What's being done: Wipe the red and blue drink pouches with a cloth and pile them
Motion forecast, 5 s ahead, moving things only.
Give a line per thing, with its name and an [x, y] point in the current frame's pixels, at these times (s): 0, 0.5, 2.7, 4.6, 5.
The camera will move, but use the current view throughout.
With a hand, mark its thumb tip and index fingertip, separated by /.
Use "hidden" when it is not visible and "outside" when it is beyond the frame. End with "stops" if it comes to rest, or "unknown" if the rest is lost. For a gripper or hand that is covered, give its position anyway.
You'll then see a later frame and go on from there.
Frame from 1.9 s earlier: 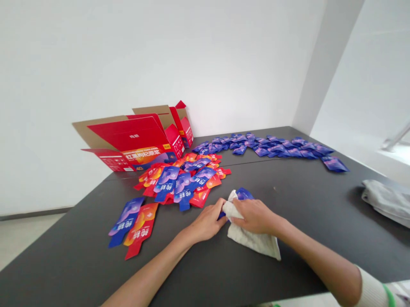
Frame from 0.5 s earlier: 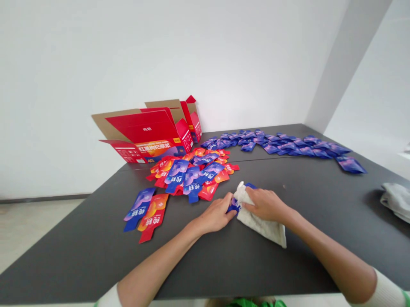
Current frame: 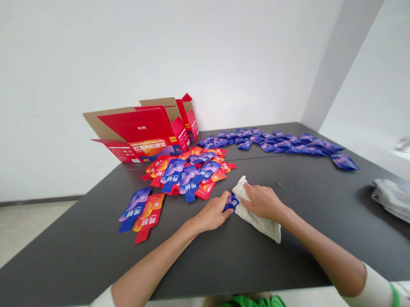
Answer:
white wiping cloth: [258, 215] [256, 223] [282, 201] stops
blue drink pouch: [236, 200] [238, 198] [170, 170] [171, 174] [171, 174]
left hand: [233, 212]/[232, 205] [233, 212]/[233, 206] [182, 176]/[175, 165] [221, 198]/[220, 175] [222, 202]/[224, 204]
right hand: [240, 202]/[245, 195] [240, 203]/[246, 197] [267, 184]/[275, 185] [249, 214]/[247, 207] [248, 197]/[248, 186]

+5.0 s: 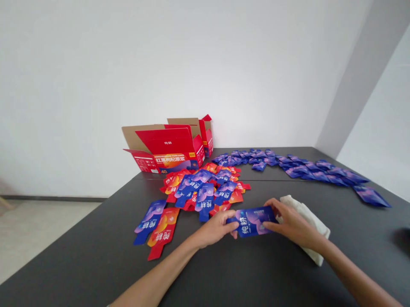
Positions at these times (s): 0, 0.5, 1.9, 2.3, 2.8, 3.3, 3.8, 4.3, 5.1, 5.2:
white wiping cloth: [306, 225] [292, 219] [267, 238] [271, 232] [283, 228] [283, 224] [282, 222] [265, 242] [271, 250] [280, 237]
blue drink pouch: [254, 222] [254, 223] [253, 230] [256, 227] [260, 222] [261, 222] [258, 216] [260, 229] [260, 231] [262, 233]
left hand: [242, 224]/[242, 227] [244, 229]/[240, 235] [248, 232]/[245, 236] [247, 232]/[244, 235] [248, 231]/[245, 216] [248, 231]/[252, 221] [247, 223]/[246, 222] [249, 229]/[248, 231] stops
right hand: [268, 222]/[267, 210] [283, 209]/[288, 200] [258, 226]/[262, 219] [260, 224]/[265, 217] [272, 214]/[281, 213] [273, 211]/[280, 210] [273, 211]/[279, 209] [257, 226]/[261, 219] [263, 232]/[264, 222] [268, 225]/[273, 218]

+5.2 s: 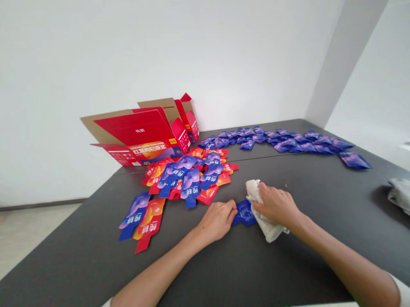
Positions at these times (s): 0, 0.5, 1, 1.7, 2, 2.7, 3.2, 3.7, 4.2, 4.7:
white wiping cloth: [264, 214] [263, 218] [257, 231] [260, 231] [256, 235] [256, 233] [261, 214] [257, 217] [260, 223] [262, 212]
blue drink pouch: [248, 211] [246, 212] [248, 211] [248, 210] [253, 206] [253, 204] [247, 211] stops
right hand: [254, 203]/[258, 196] [252, 206]/[256, 199] [250, 212]/[252, 202] [251, 212]/[254, 202] [249, 216]/[249, 202] [247, 213]/[248, 200] [252, 204]/[256, 197] [251, 203]/[253, 195] [249, 207]/[252, 198] [252, 203]/[257, 195]

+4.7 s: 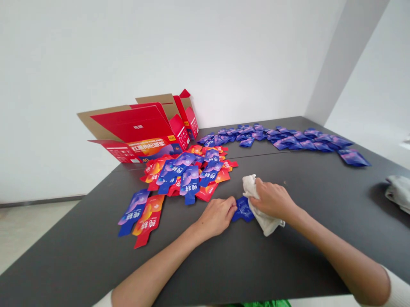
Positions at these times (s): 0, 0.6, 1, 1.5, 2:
white wiping cloth: [261, 210] [262, 216] [264, 214] [258, 224] [266, 219]

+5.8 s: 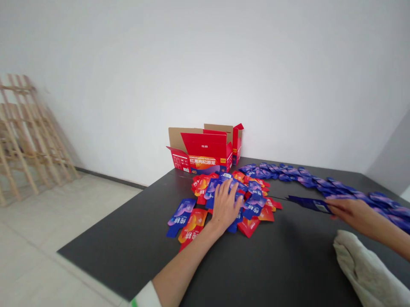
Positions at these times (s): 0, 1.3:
white wiping cloth: [368, 275] [359, 276]
blue drink pouch: [223, 182] [234, 182]
blue drink pouch: [312, 204] [297, 260]
left hand: [243, 200]/[241, 186] [291, 267]/[277, 281]
right hand: [331, 212]/[321, 210] [344, 255]/[353, 256]

